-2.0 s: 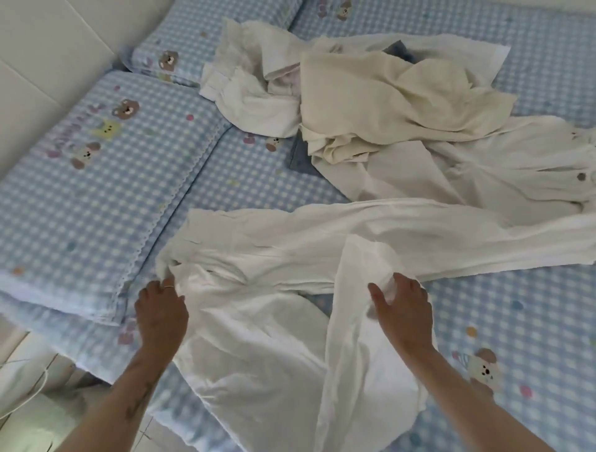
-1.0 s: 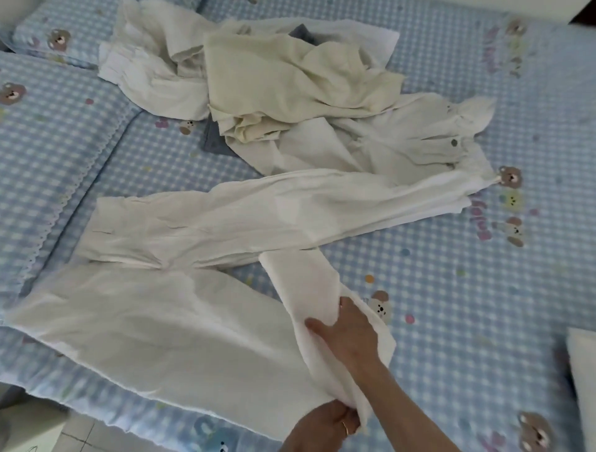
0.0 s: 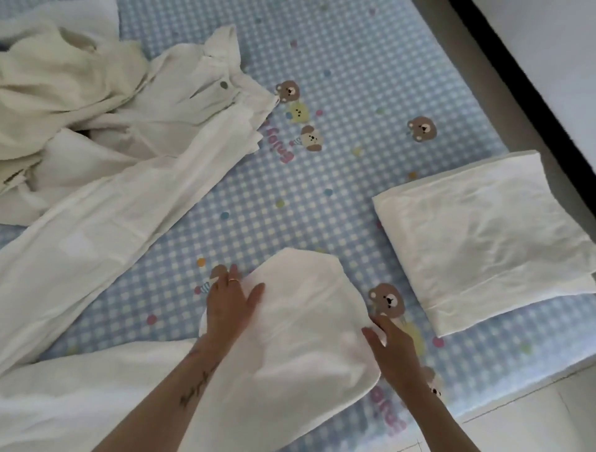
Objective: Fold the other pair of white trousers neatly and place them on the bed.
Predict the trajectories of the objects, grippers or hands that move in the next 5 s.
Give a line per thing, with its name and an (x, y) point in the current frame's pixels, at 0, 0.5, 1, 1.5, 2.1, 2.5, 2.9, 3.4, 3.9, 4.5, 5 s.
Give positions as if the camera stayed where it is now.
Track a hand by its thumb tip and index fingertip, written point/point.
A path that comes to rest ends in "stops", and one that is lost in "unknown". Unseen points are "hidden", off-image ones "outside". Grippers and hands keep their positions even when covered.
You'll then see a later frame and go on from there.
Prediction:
white trousers: (121, 373) (232, 345) (248, 330) (246, 323) (253, 337) (172, 340) (172, 340) (172, 340) (172, 340) (137, 309) (127, 360)
left hand: (260, 289)/(240, 277) (324, 238)/(312, 232) (352, 262)/(369, 261) (332, 240)/(333, 233) (320, 245)/(319, 237) (294, 322)/(292, 304) outside/(144, 413) outside outside outside outside
right hand: (365, 328)/(364, 320) (398, 338)/(397, 322) (409, 350)/(407, 341) (423, 343)/(414, 347) (389, 347)/(401, 335) (335, 347)/(340, 320) (329, 315)/(338, 298) outside/(100, 437) outside/(2, 374) (14, 267)/(18, 252) outside

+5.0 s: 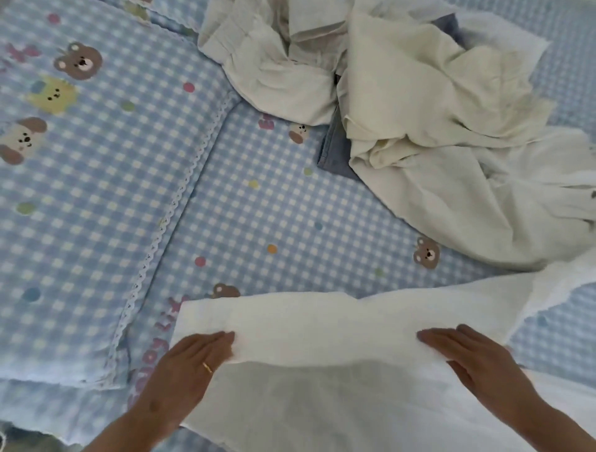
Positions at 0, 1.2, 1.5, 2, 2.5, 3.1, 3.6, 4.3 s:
white trousers: (372, 363) (367, 402) (370, 396) (395, 384) (427, 390) (423, 399) (385, 393) (378, 391)
left hand: (222, 345)/(232, 343) (253, 439)/(264, 409) (424, 388)/(425, 361) (497, 353)/(490, 338) (545, 369)/(545, 367) (569, 395)/(562, 388) (423, 368)/(412, 347) (406, 327)/(406, 331)
right hand: (436, 341)/(424, 335) outside/(498, 451) (503, 388)/(536, 374) outside/(594, 425) outside outside outside/(590, 388) (548, 371)/(548, 373)

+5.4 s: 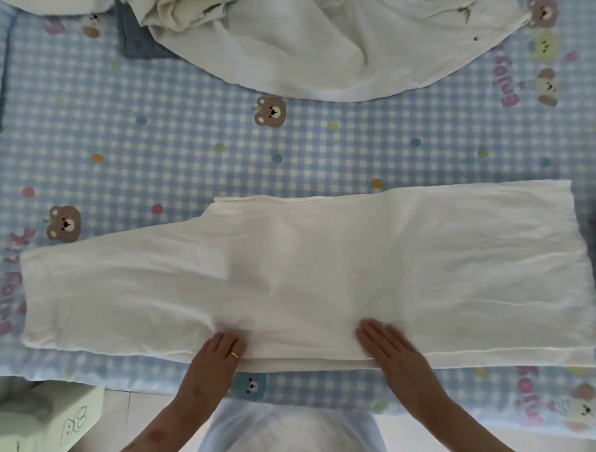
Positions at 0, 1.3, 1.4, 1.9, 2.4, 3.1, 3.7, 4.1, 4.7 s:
white trousers: (312, 275) (312, 275) (312, 275) (312, 275) (301, 273) (369, 270) (394, 288) stops
left hand: (221, 374)/(240, 352) (442, 235)/(429, 204) (418, 239)/(407, 210) (119, 286)/(103, 274) (41, 318)/(36, 307) (167, 342)/(147, 298) (234, 333)/(248, 311) (233, 309)/(240, 285) (233, 194)/(236, 198)
right hand: (401, 362)/(364, 329) (548, 242)/(562, 228) (473, 244)/(473, 225) (258, 268)/(256, 238) (102, 330)/(125, 287) (232, 256)/(235, 262) (358, 264)/(353, 274) (366, 269)/(368, 280) (384, 274)/(385, 284)

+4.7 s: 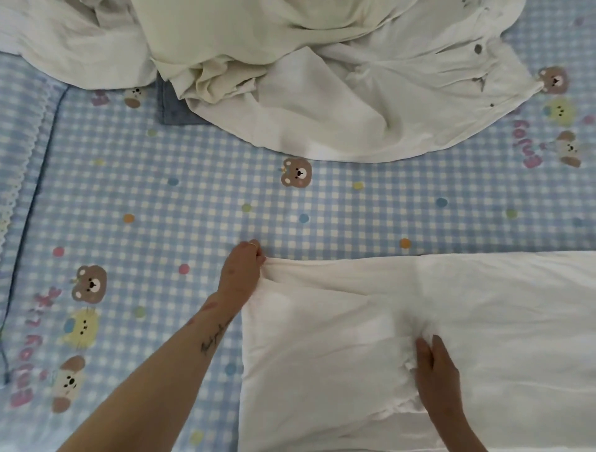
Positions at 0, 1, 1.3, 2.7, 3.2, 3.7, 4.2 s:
white trousers: (419, 345) (392, 338) (392, 338) (338, 334) (321, 347) (323, 343) (549, 354)
left hand: (259, 254)/(262, 258) (372, 321)/(363, 302) (478, 273)/(474, 246) (334, 241)/(358, 240) (222, 265)/(226, 248) (249, 357)/(232, 343) (565, 371)/(538, 348)
right hand: (419, 343)/(422, 355) (471, 344)/(474, 323) outside (406, 409)/(471, 368) (263, 396)/(276, 370) (406, 344)/(421, 332) outside

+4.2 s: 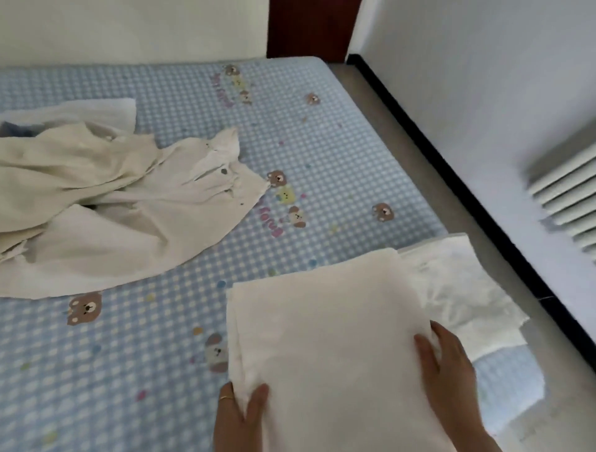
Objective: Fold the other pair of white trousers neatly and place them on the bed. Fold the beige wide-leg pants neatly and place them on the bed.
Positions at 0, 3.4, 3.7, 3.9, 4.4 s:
white trousers: (335, 363) hidden hidden hidden (274, 281)
beige wide-leg pants: (61, 172) (49, 351) (84, 323) (57, 355) (126, 376)
left hand: (264, 389)/(248, 380) outside outside outside outside
right hand: (420, 337)/(430, 323) outside outside (2, 268)/outside (246, 361)/(213, 356)

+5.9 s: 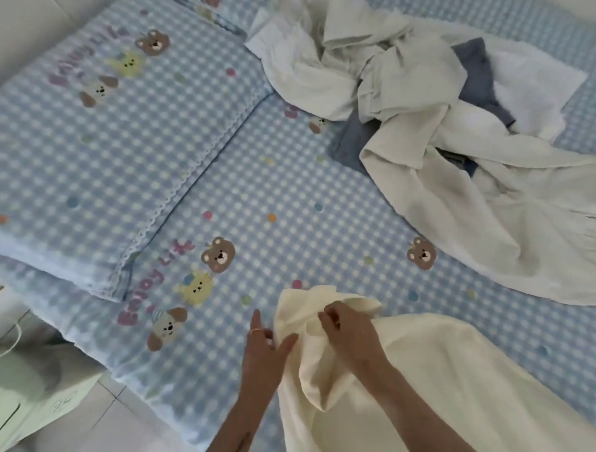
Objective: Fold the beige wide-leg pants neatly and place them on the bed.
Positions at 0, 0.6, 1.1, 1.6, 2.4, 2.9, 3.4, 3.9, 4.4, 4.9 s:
beige wide-leg pants: (419, 387) (330, 358) (287, 310) (273, 301) (282, 296) (275, 276) (298, 282) (286, 261) (272, 265) (261, 267)
left hand: (295, 338)/(264, 310) (206, 345)/(203, 328) (158, 380)/(140, 365) (144, 362)/(137, 356) (147, 323)/(139, 306) (211, 227)/(214, 219) (260, 207)/(262, 185) (239, 233)/(245, 212) (196, 301)/(186, 278) (126, 300)/(133, 304)
right hand: (323, 314)/(331, 328) (321, 264)/(318, 266) (265, 184)/(287, 179) (280, 190)/(286, 192) (318, 214)/(326, 193) (255, 192)/(248, 191) (322, 222)/(314, 221) (300, 167)/(295, 174) (211, 188)/(204, 187) (203, 261)/(198, 259)

